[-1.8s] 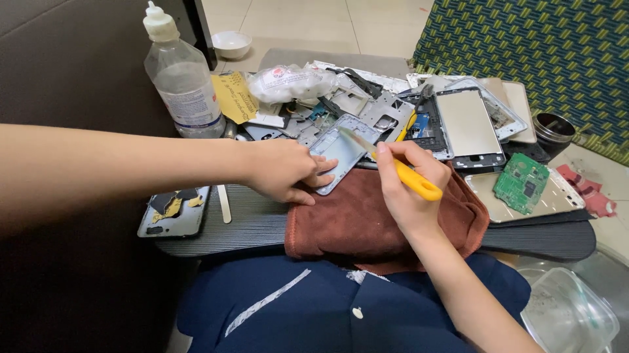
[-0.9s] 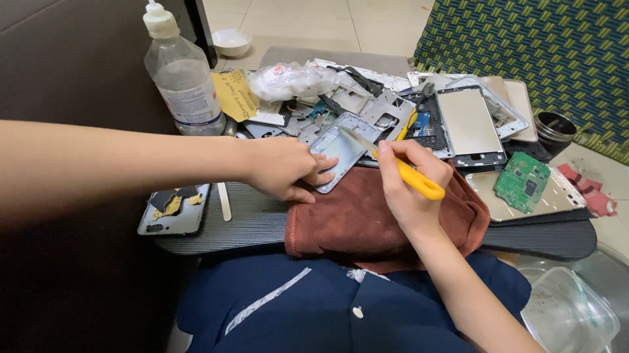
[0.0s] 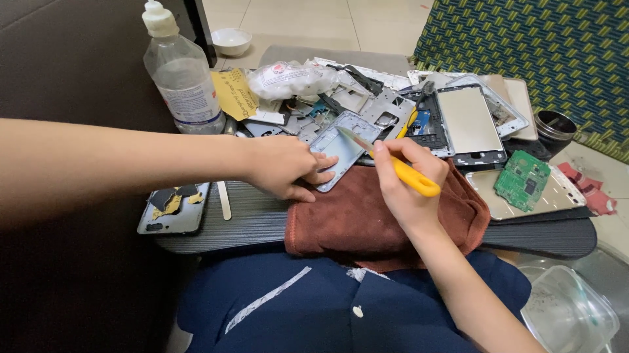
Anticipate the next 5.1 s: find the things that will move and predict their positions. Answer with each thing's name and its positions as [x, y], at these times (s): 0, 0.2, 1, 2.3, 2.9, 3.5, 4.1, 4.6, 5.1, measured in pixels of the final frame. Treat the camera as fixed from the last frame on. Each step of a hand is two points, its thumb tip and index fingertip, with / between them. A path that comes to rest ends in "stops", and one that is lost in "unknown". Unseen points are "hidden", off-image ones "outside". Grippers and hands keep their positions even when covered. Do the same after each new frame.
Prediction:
yellow-handled knife: [395, 166] [396, 166] [397, 166] [395, 165] [395, 164] [396, 166] [393, 158] [340, 162] [338, 175]
left hand: [310, 199]/[327, 180] [310, 201]/[325, 181] [310, 200]/[327, 180] [310, 199]/[327, 180] [310, 199]/[327, 180] [310, 199]/[327, 180] [311, 199]/[327, 180] [315, 204]/[305, 183] [318, 203]/[301, 180]
right hand: [382, 143]/[377, 150] [382, 144]/[377, 149] [383, 144]/[378, 148] [380, 144]/[377, 148] [380, 143]/[375, 149] [380, 142]/[376, 152] [372, 138]/[373, 142] [314, 130]/[327, 143] [314, 144]/[325, 160]

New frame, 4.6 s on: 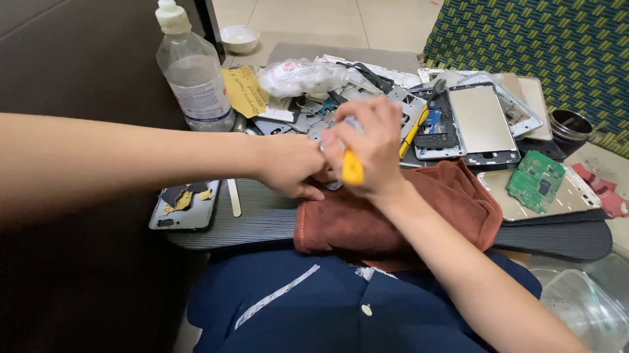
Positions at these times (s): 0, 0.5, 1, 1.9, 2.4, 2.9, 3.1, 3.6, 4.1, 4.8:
yellow-handled knife: [351, 160] [348, 173] [354, 175] [350, 183] [350, 182] [349, 182] [355, 179] [355, 178] [355, 181] [353, 185]
right hand: [325, 127]/[337, 141] [325, 141]/[335, 158] [327, 145]/[337, 165] [319, 151]/[334, 170] [320, 153]/[333, 168] [321, 153]/[336, 171] [326, 150]/[339, 168] [327, 148]/[338, 166] [327, 158]/[340, 171] [322, 155]/[339, 173]

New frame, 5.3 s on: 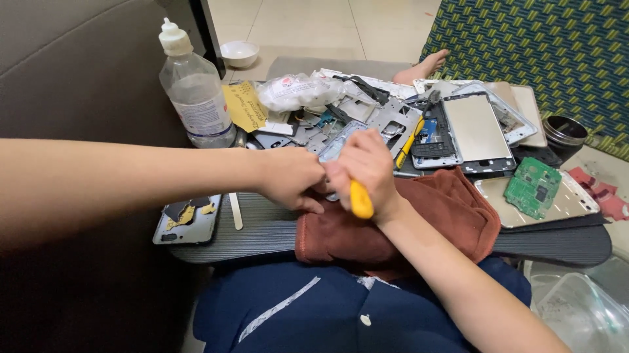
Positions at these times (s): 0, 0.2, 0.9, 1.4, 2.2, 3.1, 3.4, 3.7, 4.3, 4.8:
yellow-handled knife: [358, 190] [360, 186] [351, 191] [350, 197] [353, 196] [359, 186] [356, 186] [348, 193] [340, 184] [325, 170]
right hand: [328, 162]/[342, 178] [333, 159]/[341, 176] [321, 165]/[335, 183] [319, 168]/[336, 184] [321, 168]/[342, 186] [336, 158]/[340, 166] [334, 159]/[338, 163] [324, 163]/[329, 174] [314, 158]/[332, 160] [297, 145]/[317, 155]

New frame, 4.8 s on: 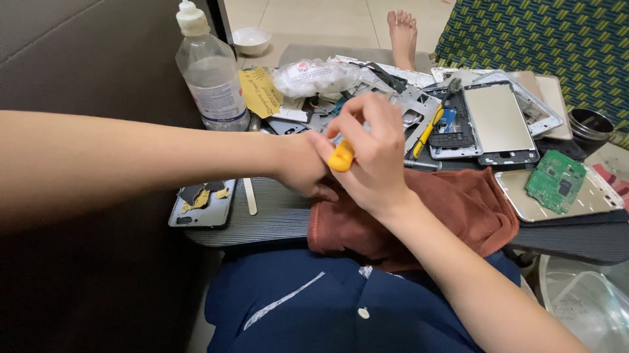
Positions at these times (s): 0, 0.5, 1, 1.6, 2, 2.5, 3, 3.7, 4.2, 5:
left hand: [336, 201]/[331, 181] [343, 199]/[344, 178] [334, 200]/[334, 177] [338, 199]/[333, 174] [334, 201]/[333, 178] [337, 200]/[329, 174] stops
right hand: [315, 127]/[336, 137] [307, 171]/[321, 169] [320, 160]/[324, 157] [324, 164]/[329, 164] [331, 156]/[332, 161] [325, 162]/[330, 163] stops

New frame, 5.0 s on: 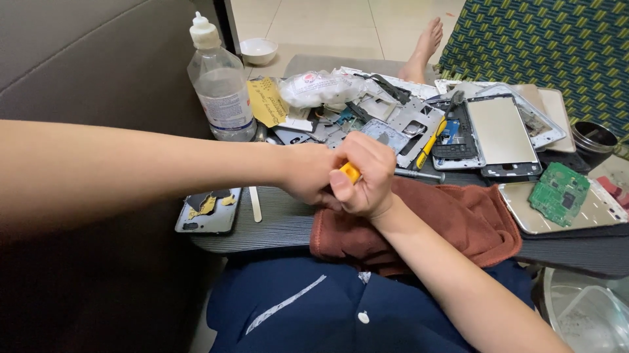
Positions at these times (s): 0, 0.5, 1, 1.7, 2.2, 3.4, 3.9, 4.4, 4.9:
yellow-handled knife: [351, 171] [347, 174] [348, 173] [349, 176] [350, 171] [358, 169] [356, 174] [420, 164] [430, 170]
left hand: [339, 211]/[337, 182] [339, 205]/[334, 186] [341, 204]/[334, 185] [339, 206]/[336, 186] [339, 205]/[334, 184] [339, 208]/[331, 186] [338, 203]/[333, 196] [335, 209]/[352, 185] [335, 212]/[352, 188]
right hand: [326, 174]/[333, 172] [320, 179]/[329, 175] [322, 180]/[331, 174] [322, 182]/[333, 177] [322, 177]/[334, 174] [331, 172]/[340, 170] [321, 156]/[342, 172] [410, 137]/[408, 152] [423, 144]/[427, 151]

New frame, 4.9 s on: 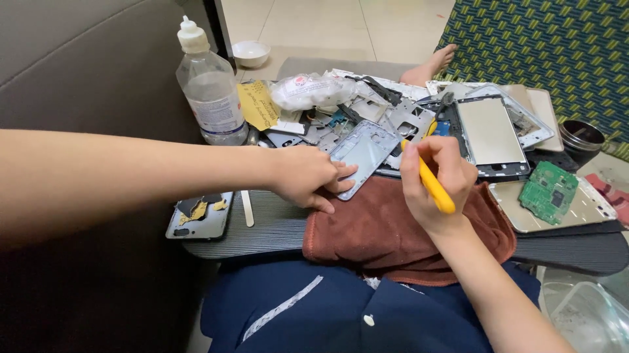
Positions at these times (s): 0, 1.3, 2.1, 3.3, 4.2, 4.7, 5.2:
right hand: [414, 143]/[418, 151] [404, 139]/[411, 149] [403, 141]/[401, 147] stops

